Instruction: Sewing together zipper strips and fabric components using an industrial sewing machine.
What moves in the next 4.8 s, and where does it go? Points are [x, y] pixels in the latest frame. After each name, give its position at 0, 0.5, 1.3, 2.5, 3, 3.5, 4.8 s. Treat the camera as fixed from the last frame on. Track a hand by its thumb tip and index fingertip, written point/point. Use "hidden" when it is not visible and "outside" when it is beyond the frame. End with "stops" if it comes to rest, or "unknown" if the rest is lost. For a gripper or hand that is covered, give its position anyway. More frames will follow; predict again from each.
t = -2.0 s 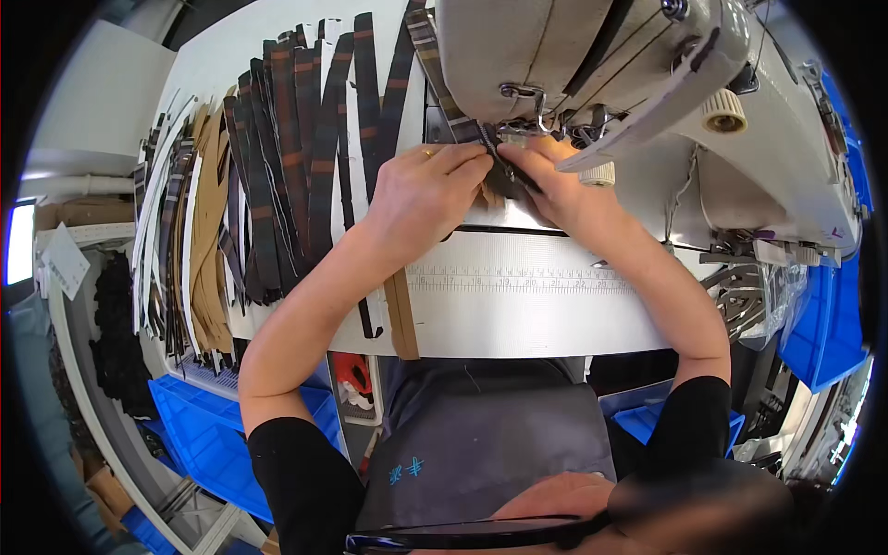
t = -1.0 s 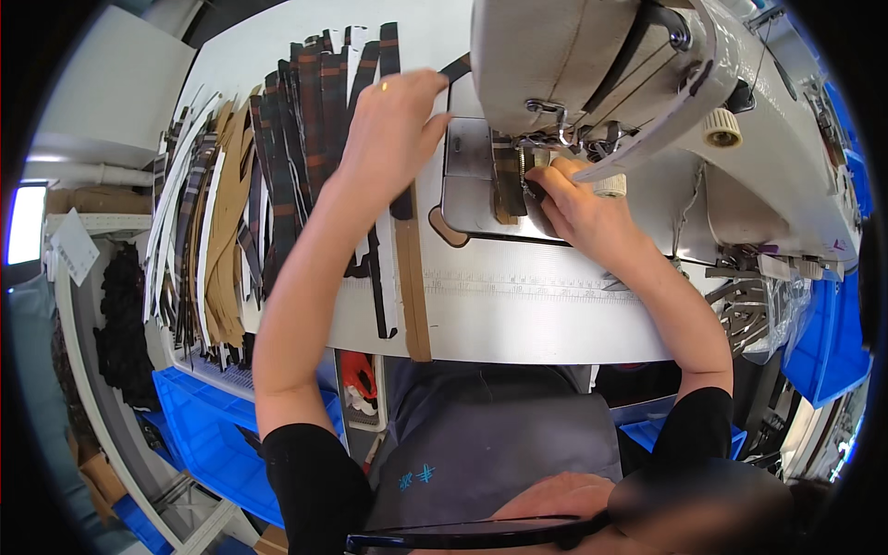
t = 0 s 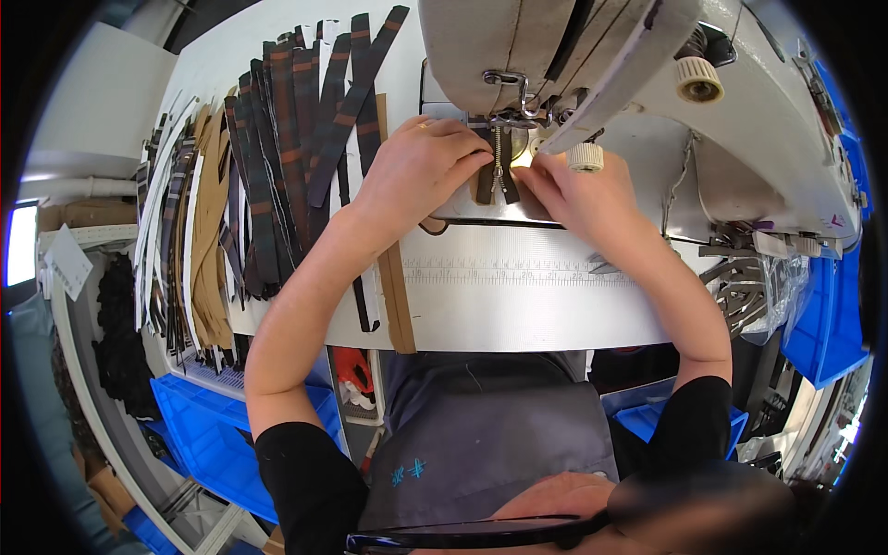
left hand: [477, 165]/[481, 152] [466, 163]/[479, 146] [473, 146]/[473, 136] [461, 174]/[485, 149] [470, 180]/[491, 157] stops
right hand: [530, 181]/[534, 164] [510, 188]/[514, 170] [492, 200]/[485, 155] [666, 60]/[672, 55] [683, 83]/[690, 78] [693, 76]/[698, 72] unknown

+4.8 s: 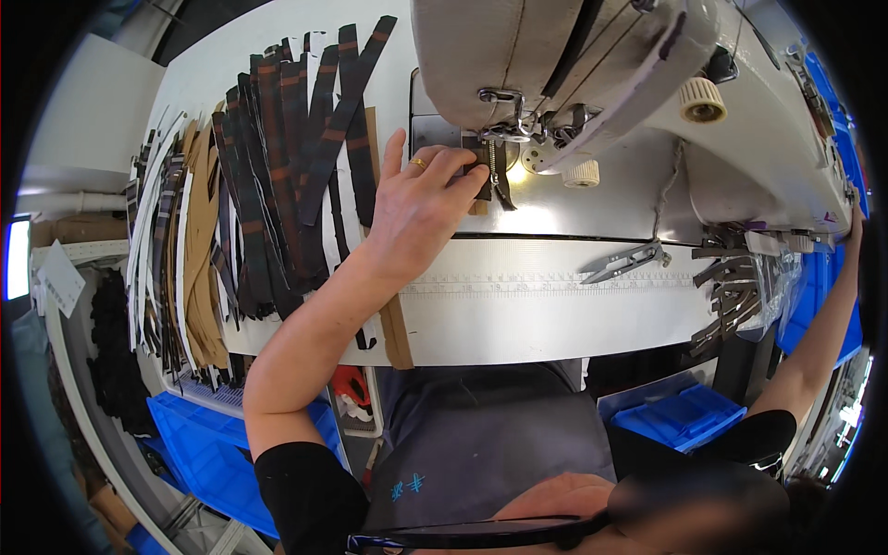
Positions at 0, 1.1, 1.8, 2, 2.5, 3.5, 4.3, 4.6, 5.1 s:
left hand: [455, 195]/[479, 169] [466, 191]/[481, 169] [465, 188]/[480, 165] [464, 189]/[480, 165] [459, 191]/[480, 163] [466, 188]/[478, 166] [463, 179]/[481, 154] [467, 176]/[479, 157] [465, 187]/[479, 172]

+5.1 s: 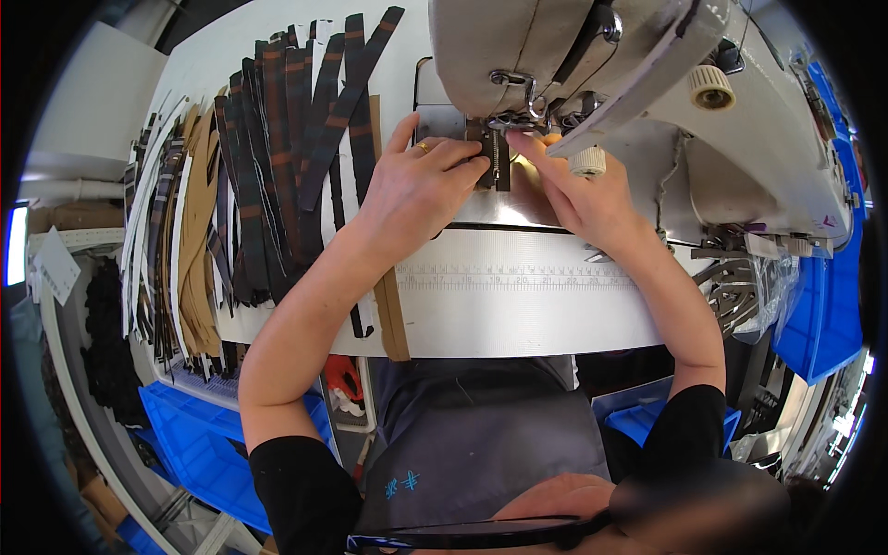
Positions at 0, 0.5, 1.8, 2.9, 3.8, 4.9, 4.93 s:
zipper with plaid and tan fabric strips: [494, 155] [492, 154] [489, 142] [491, 144] [482, 140] [491, 144] [492, 144]
left hand: [467, 178]/[481, 163] [466, 176]/[479, 163] [463, 164]/[477, 146] [469, 153]/[474, 143] [466, 139]/[472, 132] [462, 167]/[476, 152] [460, 169]/[476, 152]
right hand: [542, 169]/[509, 143] [530, 184]/[506, 157] [534, 159]/[530, 142] [518, 149]/[507, 139] [513, 162]/[497, 138] [520, 174]/[504, 156] [520, 175]/[503, 157]

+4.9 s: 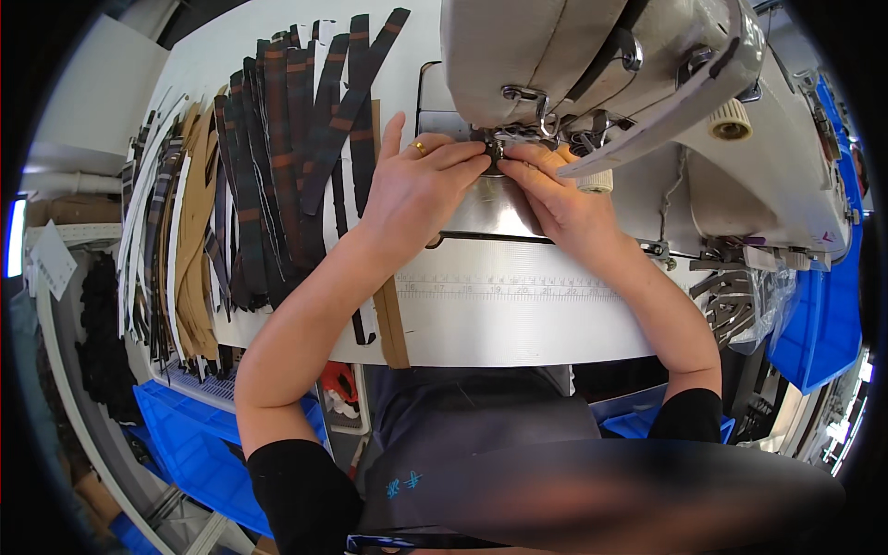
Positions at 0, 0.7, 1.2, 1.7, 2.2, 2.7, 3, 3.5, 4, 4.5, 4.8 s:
zipper with plaid and tan fabric strips: [494, 153] [487, 151] [486, 145] [485, 145] [424, 109] [356, 77] [402, 218] [444, 254] [465, 358] [474, 342] [476, 345]
left hand: [461, 176]/[478, 160] [462, 168]/[474, 150] [456, 152]/[469, 138] [453, 153]/[466, 139] [439, 53]/[444, 40] [311, 66]/[310, 55] [381, 233]/[367, 188] [423, 281]/[415, 226] [394, 411]/[410, 394] [415, 387]/[420, 373] [419, 393]/[427, 376]
right hand: [522, 184]/[505, 166] [517, 180]/[502, 153] [517, 179]/[515, 163] [514, 179]/[515, 170] [516, 179]/[516, 168] [520, 171]/[515, 152] [481, 312]/[461, 292] [529, 325]/[510, 315] [586, 319]/[623, 288] [596, 323]/[623, 266] [604, 307]/[620, 251]

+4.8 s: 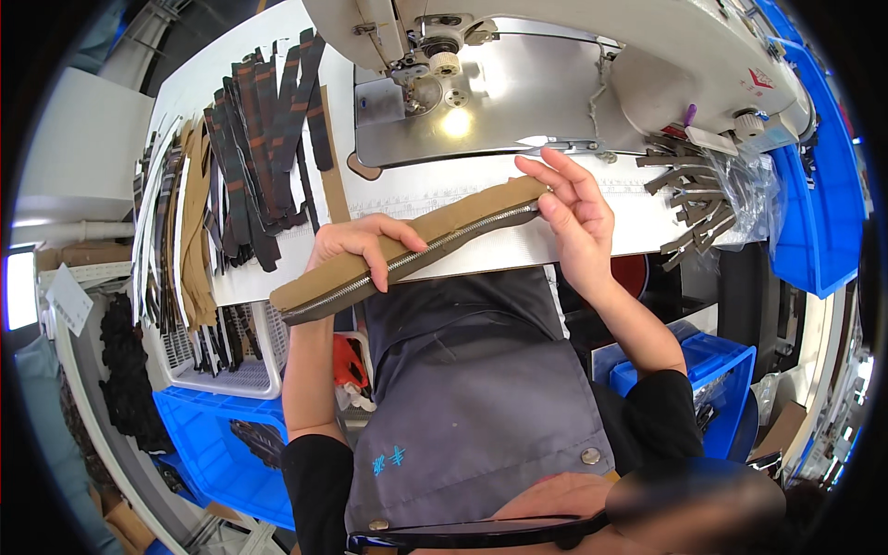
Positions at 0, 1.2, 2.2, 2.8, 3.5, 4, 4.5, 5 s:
zipper with plaid and tan fabric strips: [413, 244] [460, 221] [475, 225] [476, 220] [483, 227] [430, 247] [430, 242] [451, 242]
metal thread snips: [558, 144] [558, 144] [506, 211] [555, 179] [523, 200] [516, 188] [505, 195] [492, 237]
left hand: [357, 278]/[381, 288] [455, 227]/[467, 199] [466, 223]/[469, 191] [459, 213]/[473, 198] [466, 211]/[475, 189] [435, 204]/[469, 188] [432, 206]/[459, 198] [445, 197]/[464, 212]
right hand: [542, 203]/[541, 148] [513, 214]/[498, 205] [479, 219]/[490, 207] [514, 201]/[512, 197] [494, 208]/[477, 208] [483, 201]/[468, 204] [469, 208]/[457, 206] [485, 224]/[444, 203]

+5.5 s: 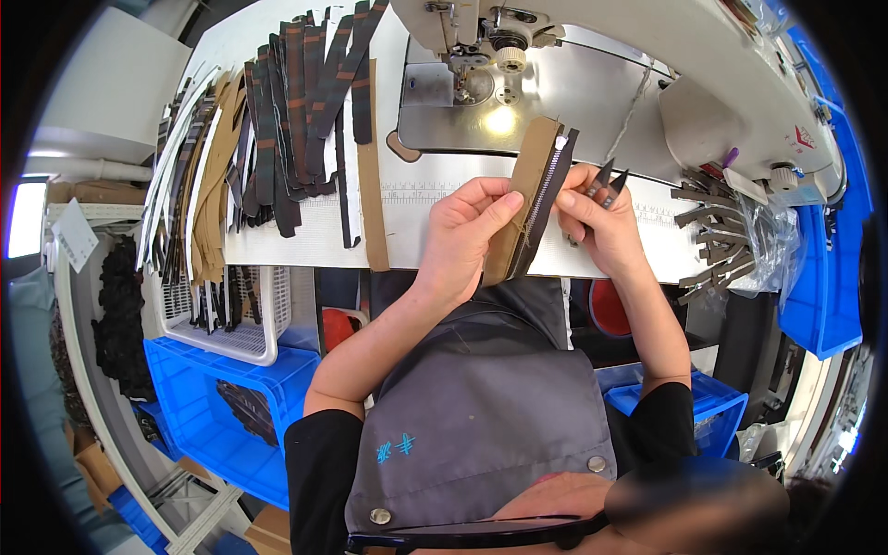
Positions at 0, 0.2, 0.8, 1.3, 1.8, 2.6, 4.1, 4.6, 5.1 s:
zipper with plaid and tan fabric strips: [527, 215] [533, 216] [540, 228] [509, 241] [505, 245] [505, 245] [507, 250] [506, 245] [487, 238]
metal thread snips: [601, 193] [606, 190] [598, 176] [604, 209] [573, 233] [548, 232] [556, 219] [582, 210] [594, 214]
left hand: [511, 190]/[522, 182] [519, 196]/[527, 190] [529, 207]/[537, 205] [507, 227]/[515, 206] [502, 224]/[509, 210] [501, 226]/[510, 214] [499, 245]/[509, 224] [492, 256]/[511, 220] [508, 225]/[517, 217]
right hand: [560, 195]/[550, 193] [577, 188]/[565, 194] [561, 187]/[560, 192] [598, 213]/[605, 178] [564, 247]/[576, 219] [545, 242]/[562, 229] [550, 230]/[567, 211] [570, 219]/[587, 199] [573, 228]/[598, 209]

